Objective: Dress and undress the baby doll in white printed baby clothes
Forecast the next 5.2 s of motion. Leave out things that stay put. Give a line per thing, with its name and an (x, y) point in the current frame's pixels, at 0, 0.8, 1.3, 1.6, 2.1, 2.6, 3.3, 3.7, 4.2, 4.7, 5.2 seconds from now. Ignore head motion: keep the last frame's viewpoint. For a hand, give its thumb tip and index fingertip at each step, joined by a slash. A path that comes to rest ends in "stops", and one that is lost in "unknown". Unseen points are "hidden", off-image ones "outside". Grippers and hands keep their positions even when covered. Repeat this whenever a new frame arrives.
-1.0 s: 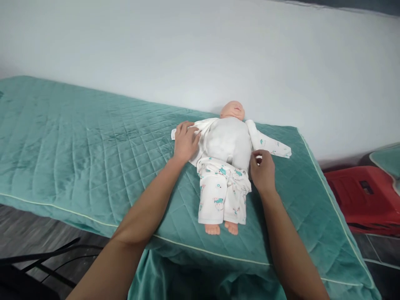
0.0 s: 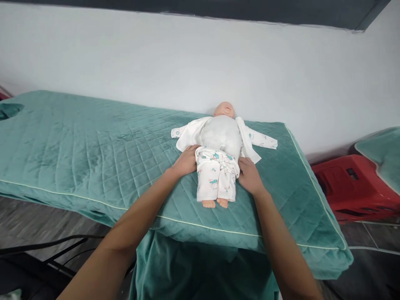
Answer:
white printed baby pants: (217, 173) (217, 174) (215, 176) (214, 176) (214, 170) (215, 169) (215, 168) (216, 169) (218, 166) stops
left hand: (202, 162)/(205, 159) (199, 154)/(200, 153) (199, 163)/(202, 159) (200, 159)/(200, 159) (206, 138)/(203, 144) (203, 153)/(200, 156) (201, 145)/(197, 147) (203, 153)/(201, 151) (202, 154)/(199, 146) (199, 143)/(193, 141) (204, 147)/(204, 145)
right hand: (238, 169)/(233, 171) (237, 167)/(238, 169) (232, 172)/(235, 170) (233, 171)/(237, 175) (233, 148)/(238, 153) (233, 147)/(238, 154) (235, 158)/(237, 155) (231, 158)/(236, 154) (238, 150)/(238, 147) (242, 146)/(242, 146) (231, 153)/(238, 153)

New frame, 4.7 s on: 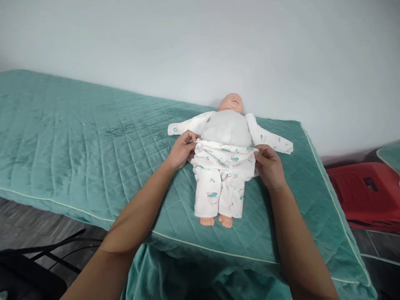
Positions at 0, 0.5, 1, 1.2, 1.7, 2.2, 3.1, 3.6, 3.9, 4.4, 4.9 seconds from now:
left hand: (202, 145)/(195, 142) (207, 151)/(208, 148) (213, 134)/(209, 136) (208, 135)/(206, 134) (206, 138)/(205, 137) (207, 142)/(201, 139) (207, 148)/(212, 144) (206, 143)/(211, 139) unknown
right hand: (254, 152)/(254, 151) (241, 161)/(249, 161) (245, 141)/(251, 147) (245, 138)/(251, 144) (246, 148)/(249, 149) (248, 152)/(250, 151) (243, 148)/(245, 148) (245, 146)/(245, 147) (244, 146)/(247, 144) (244, 146)/(248, 142) (248, 137)/(248, 135)

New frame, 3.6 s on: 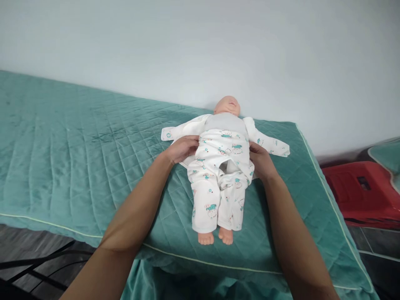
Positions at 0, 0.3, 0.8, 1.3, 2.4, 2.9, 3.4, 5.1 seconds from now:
white printed baby pants: (220, 177) (220, 177) (220, 176) (220, 178) (219, 175) (220, 175) (220, 175) (215, 170)
right hand: (243, 151)/(243, 151) (242, 150)/(245, 148) (241, 150)/(246, 146) (245, 141)/(245, 139) (235, 124)/(241, 129) (243, 139)/(247, 140) (246, 150)/(246, 148) (234, 148)/(234, 142)

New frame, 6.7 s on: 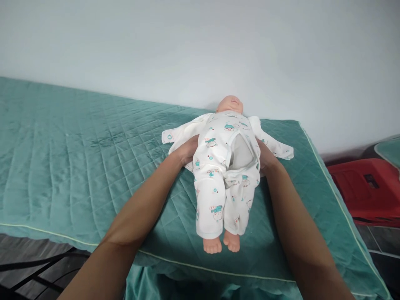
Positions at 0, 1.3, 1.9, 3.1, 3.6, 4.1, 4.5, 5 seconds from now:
right hand: (237, 144)/(237, 142) (239, 142)/(236, 141) (241, 137)/(238, 138) (232, 126)/(241, 132) (234, 118)/(236, 124) (236, 123)/(237, 121) (238, 122)/(241, 126) (242, 123)/(242, 120)

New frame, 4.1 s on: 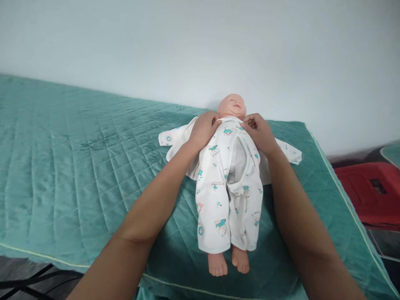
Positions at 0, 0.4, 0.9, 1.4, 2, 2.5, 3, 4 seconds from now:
white printed baby pants: (228, 182) (229, 182) (229, 178) (229, 183) (228, 183) (232, 192) stops
left hand: (219, 122)/(217, 124) (217, 119)/(216, 122) (215, 124)/(222, 121) (206, 135)/(213, 129) (205, 135)/(212, 129) (202, 173)/(208, 167) (247, 256)/(245, 243) (237, 255)/(239, 253)
right hand: (242, 125)/(243, 124) (244, 124)/(246, 129) (248, 126)/(249, 123) (239, 159)/(252, 165) (239, 160)/(244, 171) (243, 189)/(239, 191) (254, 242)/(254, 231) (261, 255)/(260, 261)

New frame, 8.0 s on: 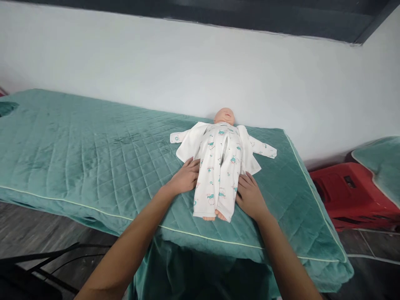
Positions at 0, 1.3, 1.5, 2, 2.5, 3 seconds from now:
white printed baby shirt: (193, 141) (209, 143) (215, 145) (217, 139) (219, 152) (220, 153)
left hand: (201, 180)/(205, 180) (182, 145)/(180, 147) (181, 145)/(180, 147) (225, 152)/(224, 158) (217, 125)/(217, 128) (217, 116)/(217, 122)
right hand: (234, 190)/(229, 186) (240, 152)/(248, 151) (228, 162)/(224, 161) (225, 126)/(232, 130) (230, 126)/(230, 127) (231, 124)/(228, 125)

